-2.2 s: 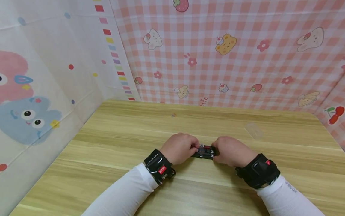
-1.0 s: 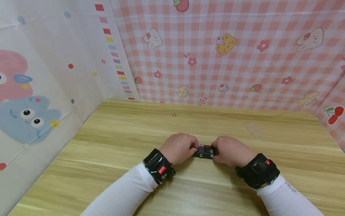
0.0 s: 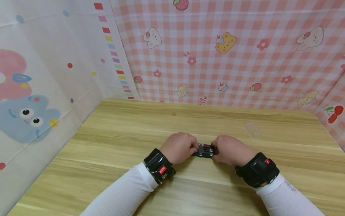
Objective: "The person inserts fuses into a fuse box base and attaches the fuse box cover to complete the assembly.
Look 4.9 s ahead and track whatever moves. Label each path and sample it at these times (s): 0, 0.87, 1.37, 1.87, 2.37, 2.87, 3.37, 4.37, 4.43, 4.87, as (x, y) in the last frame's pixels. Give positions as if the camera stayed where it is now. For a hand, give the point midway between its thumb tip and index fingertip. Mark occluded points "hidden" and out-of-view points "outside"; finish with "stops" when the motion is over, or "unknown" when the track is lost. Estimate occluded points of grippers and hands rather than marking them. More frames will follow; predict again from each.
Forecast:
left hand: (196, 148) (194, 149) (195, 150) (193, 150) (175, 117) (175, 113) stops

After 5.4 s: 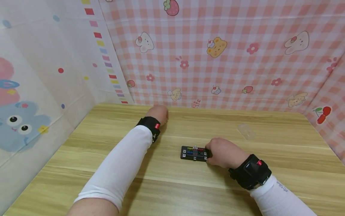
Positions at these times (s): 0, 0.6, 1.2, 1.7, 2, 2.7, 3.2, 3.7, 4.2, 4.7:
small orange blade fuse: hidden hidden hidden (180, 128) (187, 136) (194, 144) (199, 149) (202, 152) hidden hidden
left hand: (166, 119) (165, 118) (169, 119) (179, 126) (186, 133) (193, 141) (197, 146) (199, 149) stops

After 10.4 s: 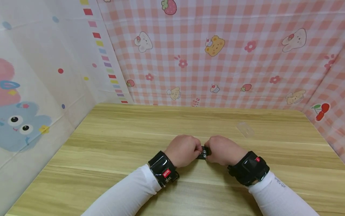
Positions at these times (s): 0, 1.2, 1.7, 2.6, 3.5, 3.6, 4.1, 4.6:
left hand: (199, 150) (199, 150) (199, 151) (188, 148) (184, 149) stops
right hand: (206, 155) (206, 155) (206, 156) (205, 156) (203, 142) (203, 139) (206, 134) (216, 127)

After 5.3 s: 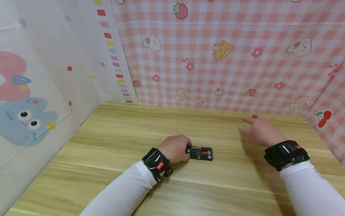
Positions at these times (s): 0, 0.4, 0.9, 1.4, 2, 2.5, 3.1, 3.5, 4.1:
clear plastic fuse box cover: (247, 131) (247, 131) (247, 132) (246, 132) (245, 132) (243, 130) (236, 130) (227, 132) (216, 136)
right hand: (239, 125) (241, 127) (238, 128) (237, 126) (237, 126) (238, 127) (230, 126) (221, 128) (210, 133)

